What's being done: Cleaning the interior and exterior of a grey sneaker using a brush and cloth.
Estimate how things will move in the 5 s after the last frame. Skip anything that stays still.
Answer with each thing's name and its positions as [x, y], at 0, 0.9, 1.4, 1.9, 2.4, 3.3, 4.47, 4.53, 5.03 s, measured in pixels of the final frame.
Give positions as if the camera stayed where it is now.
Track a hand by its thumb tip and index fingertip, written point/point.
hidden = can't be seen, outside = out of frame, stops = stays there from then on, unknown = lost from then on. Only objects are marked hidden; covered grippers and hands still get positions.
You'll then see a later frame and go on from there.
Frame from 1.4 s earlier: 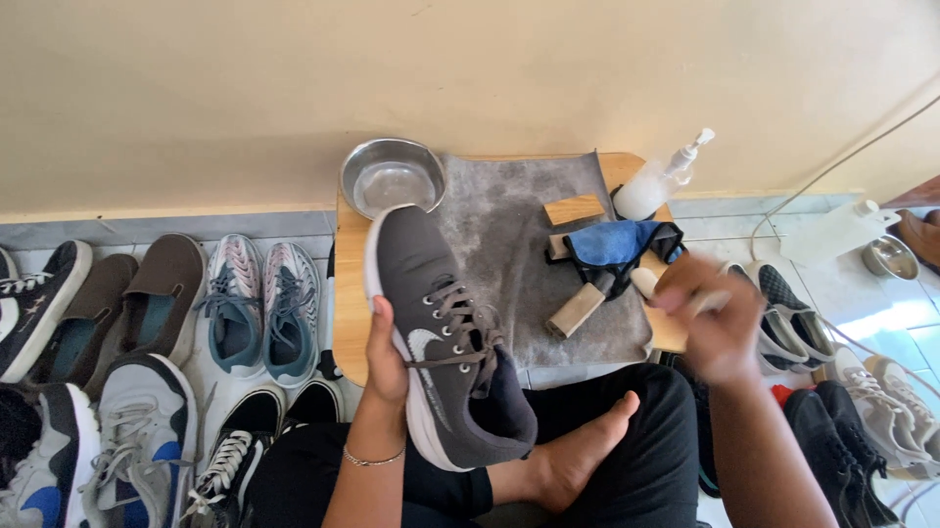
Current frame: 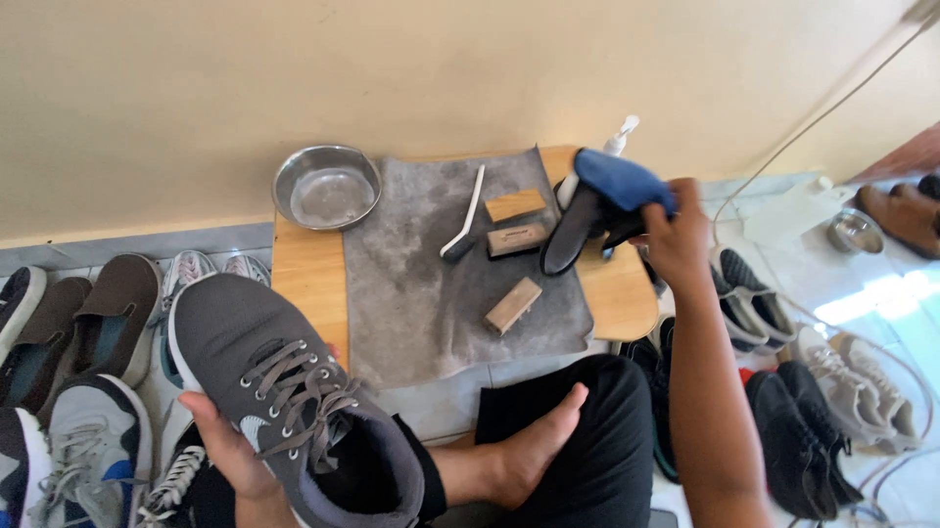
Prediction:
grey sneaker with white sole: [291, 403] [361, 433] [483, 329] [426, 346] [429, 314] [437, 327] [480, 429] [496, 423] [813, 328]
blue cloth with black insole: [609, 198] [602, 250] stops
wooden brush with pale bristles: [513, 305] [530, 258] [547, 291] stops
left hand: [186, 402]/[229, 338] [252, 447]/[263, 391] [443, 319]/[402, 266] [316, 366]/[288, 289] [330, 350]/[311, 283] [377, 350]/[300, 288] [402, 343]/[405, 318] [411, 344]/[413, 316] [309, 337]/[305, 319]
right hand: [652, 207]/[664, 193] [499, 268]/[544, 235] [534, 417]/[566, 339] [497, 405]/[555, 297] [507, 357]/[541, 263] [544, 299]/[519, 266] [547, 526]/[530, 517] [563, 520]/[551, 511] [770, 399]/[782, 408]

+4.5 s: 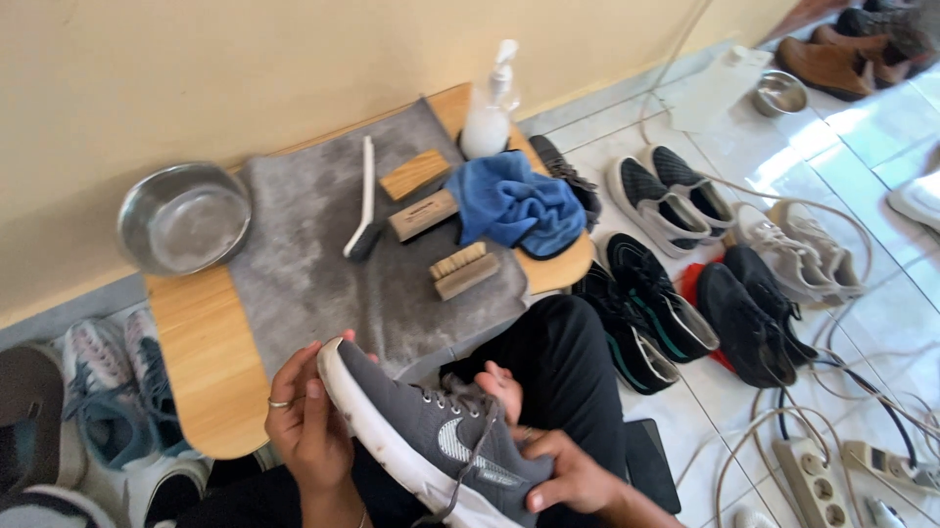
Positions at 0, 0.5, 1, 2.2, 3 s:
grey sneaker with white sole: [435, 437] [747, 224] [597, 154] [576, 166] [617, 173]
left hand: [322, 382]/[317, 348] [211, 406]/[200, 387] [452, 400]/[469, 389] [473, 377]/[512, 357] [478, 374]/[511, 375]
right hand: [532, 507]/[525, 492] [719, 308]/[733, 313] [603, 204]/[620, 215] [572, 230]/[581, 224] [651, 263]/[660, 254]

